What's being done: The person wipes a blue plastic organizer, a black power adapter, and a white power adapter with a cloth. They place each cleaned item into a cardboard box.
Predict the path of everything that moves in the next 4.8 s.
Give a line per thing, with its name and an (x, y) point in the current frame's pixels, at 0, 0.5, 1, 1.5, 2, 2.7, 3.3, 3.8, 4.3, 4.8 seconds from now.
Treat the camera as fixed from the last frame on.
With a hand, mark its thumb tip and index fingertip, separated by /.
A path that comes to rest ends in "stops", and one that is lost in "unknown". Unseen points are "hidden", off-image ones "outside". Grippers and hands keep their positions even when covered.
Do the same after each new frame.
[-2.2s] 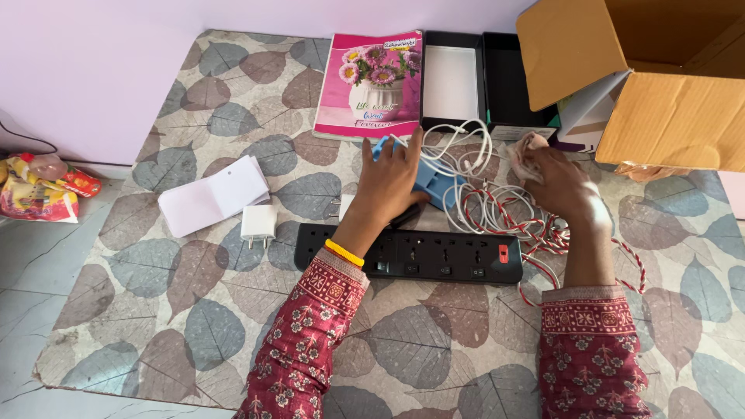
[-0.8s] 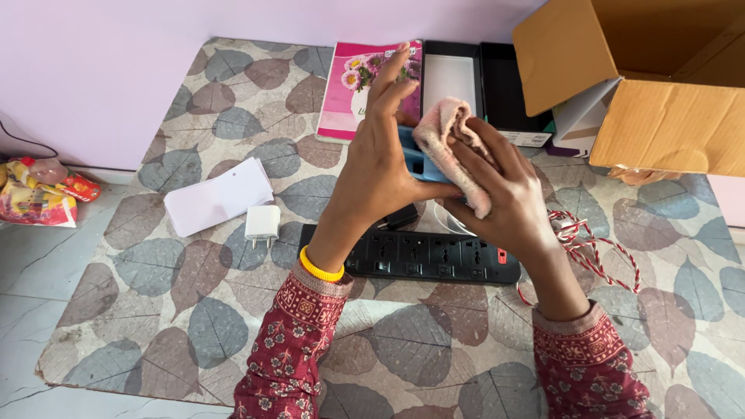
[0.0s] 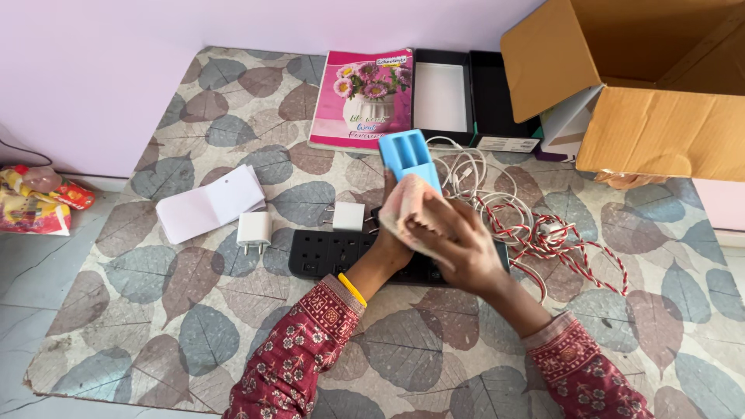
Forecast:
blue plastic organizer: (414, 172) (412, 183) (419, 193) (420, 205) (426, 200) (418, 194) (439, 209) (431, 203) (410, 193) (404, 202)
pale pink cloth: (406, 207) (424, 200) (446, 174) (428, 159) (435, 135) (441, 143) (467, 133) (455, 130) (448, 144) (438, 149)
left hand: (390, 173)/(433, 176) (397, 170)/(433, 176) (405, 169)/(435, 181) (404, 173)/(436, 185) (402, 173)/(434, 185) (392, 168)/(434, 184) (414, 193)/(431, 204) (398, 187)/(433, 198) (374, 172)/(430, 182) (387, 172)/(423, 182)
right hand: (429, 239)/(411, 226) (449, 234)/(426, 219) (469, 218)/(448, 193) (463, 200)/(430, 180) (473, 178)/(439, 154) (479, 187)/(442, 164) (512, 180)/(472, 147) (479, 183)/(462, 136) (455, 191)/(453, 142) (455, 191)/(439, 164)

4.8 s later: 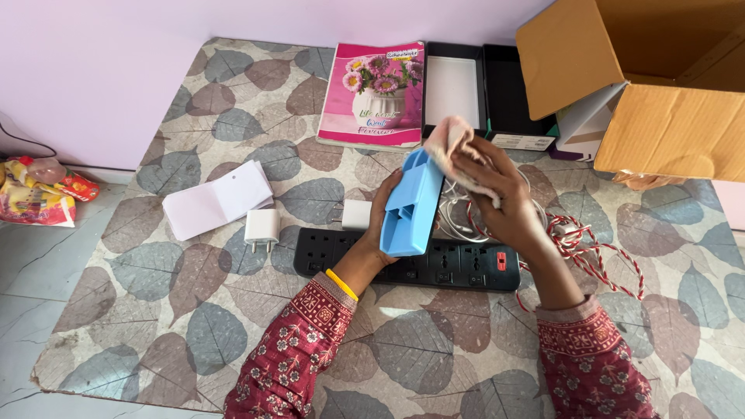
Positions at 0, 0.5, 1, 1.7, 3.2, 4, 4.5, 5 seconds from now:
blue plastic organizer: (413, 201) (409, 196) (408, 194) (407, 193) (419, 196) (423, 183) (411, 190) (420, 197)
pale pink cloth: (451, 147) (447, 163) (441, 176) (438, 194) (435, 170) (453, 152) (443, 156) (437, 167)
left hand: (397, 170)/(433, 180) (393, 170)/(429, 179) (393, 169)/(429, 176) (390, 168)/(431, 169) (402, 168)/(426, 164) (412, 172)/(418, 153) (394, 168)/(420, 162) (405, 166)/(416, 152)
right hand: (468, 190)/(451, 163) (477, 201)/(454, 181) (482, 209)/(452, 197) (485, 221)/(457, 214) (478, 211)/(443, 194) (483, 202)/(457, 171) (477, 204)/(451, 173) (479, 206)/(445, 193)

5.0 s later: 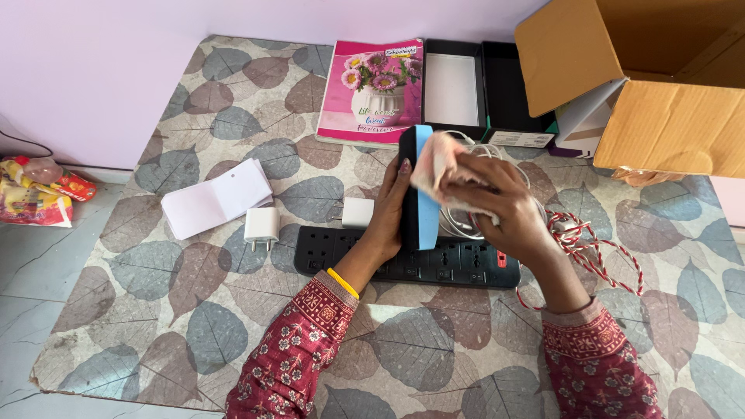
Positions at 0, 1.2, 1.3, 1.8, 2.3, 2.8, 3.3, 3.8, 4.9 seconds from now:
blue plastic organizer: (419, 196) (423, 190) (423, 187) (426, 180) (430, 181) (424, 178) (423, 178) (419, 179) (440, 193)
pale pink cloth: (436, 165) (437, 155) (441, 148) (447, 149) (454, 149) (447, 154) (442, 156) (436, 161) (464, 150)
left hand: (404, 164)/(415, 150) (410, 165)/(416, 150) (411, 162)/(418, 149) (414, 155)/(419, 144) (430, 163)/(419, 136) (420, 157)/(416, 135) (418, 159)/(414, 137) (411, 157)/(412, 143) (438, 172)/(437, 155)
right hand: (478, 204)/(445, 191) (472, 205)/(443, 172) (471, 203)/(445, 161) (464, 194)/(449, 161) (466, 197)/(457, 164) (464, 205)/(451, 168) (467, 206)/(448, 172) (464, 205)/(443, 175) (476, 195)/(467, 163)

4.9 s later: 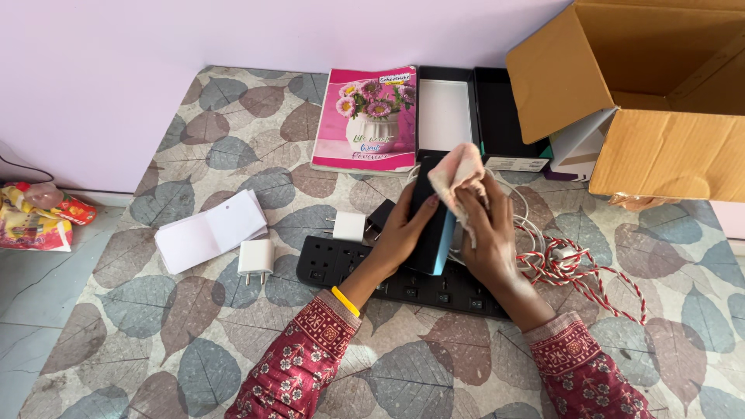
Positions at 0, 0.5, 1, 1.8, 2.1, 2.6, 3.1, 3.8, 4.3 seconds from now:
blue plastic organizer: (435, 219) (388, 184) (435, 220) (434, 220) (403, 196) (425, 212) (414, 189) (412, 186) (407, 187)
pale pink cloth: (458, 176) (412, 218) (469, 171) (474, 170) (427, 194) (464, 172) (465, 179) (479, 173) (463, 174)
left hand: (433, 199)/(432, 180) (367, 177)/(394, 170) (429, 199)/(432, 179) (424, 195)/(429, 180) (384, 179)/(415, 176) (430, 205)/(423, 175) (442, 212)/(390, 159) (400, 207)/(408, 167) (396, 212)/(415, 173)
right hand: (472, 221)/(461, 189) (446, 244)/(427, 235) (478, 223)/(471, 182) (475, 216)/(476, 179) (452, 220)/(435, 210) (471, 217)/(465, 186) (471, 223)/(464, 196) (479, 221)/(482, 189) (478, 221)/(464, 190)

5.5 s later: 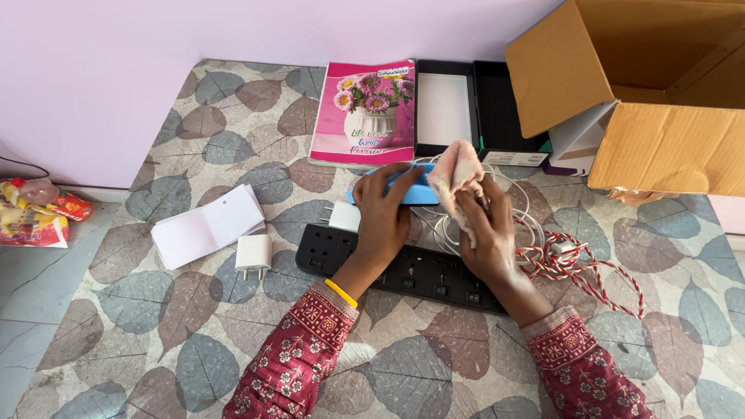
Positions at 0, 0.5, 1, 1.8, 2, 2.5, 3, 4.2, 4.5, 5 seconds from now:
blue plastic organizer: (410, 185) (417, 196) (448, 185) (429, 176) (427, 176) (424, 174) (391, 142) (444, 116) (442, 114) (432, 109)
pale pink cloth: (455, 173) (482, 174) (514, 166) (447, 186) (462, 169) (462, 168) (437, 177) hidden hidden hidden
left hand: (402, 207)/(420, 170) (437, 215)/(449, 195) (443, 211)/(401, 158) (419, 203)/(408, 179) (418, 198)/(405, 179) (418, 194)/(402, 179) (383, 172)/(370, 158) (447, 150)/(434, 137) (455, 147)/(434, 135) (455, 156)/(422, 146)
right hand: (467, 217)/(461, 191) (453, 231)/(492, 174) (501, 196)/(522, 162) (465, 213)/(448, 203) (473, 208)/(464, 187) (472, 207)/(462, 182) (460, 214)/(444, 193) (427, 236)/(418, 207) stops

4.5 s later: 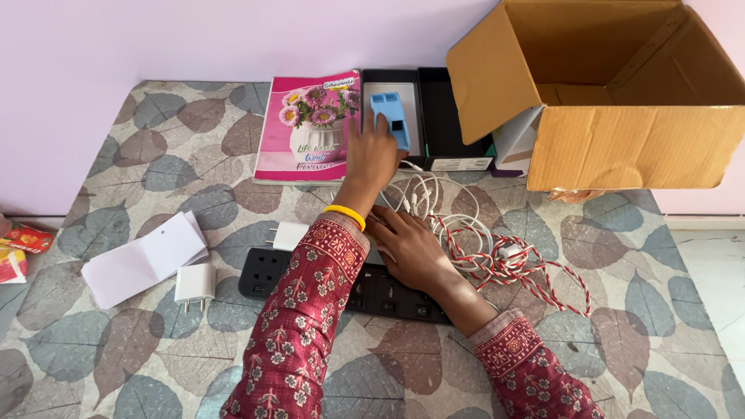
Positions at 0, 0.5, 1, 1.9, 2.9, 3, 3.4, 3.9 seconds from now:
blue plastic organizer: (390, 120) (381, 115) (378, 110) stops
pale pink cloth: hidden hidden hidden hidden (369, 208) (373, 202) (377, 197) (393, 183)
black power adapter: (326, 230) (326, 230) (326, 230) (326, 230) (326, 230) (326, 230) (325, 232) (331, 192)
left hand: (406, 152)/(385, 141) (407, 161)/(375, 153) (420, 171)/(402, 131) (419, 139)/(397, 114) (354, 228)/(338, 192) (357, 226)/(337, 191) (350, 237)/(319, 177) (340, 173)/(343, 157)
right hand: (379, 248)/(365, 218) (380, 251)/(367, 223) (380, 252)/(369, 225) (377, 249)/(367, 217) (396, 238)/(381, 207) (400, 232)/(386, 202) (401, 233)/(388, 200) (408, 219)/(404, 186)

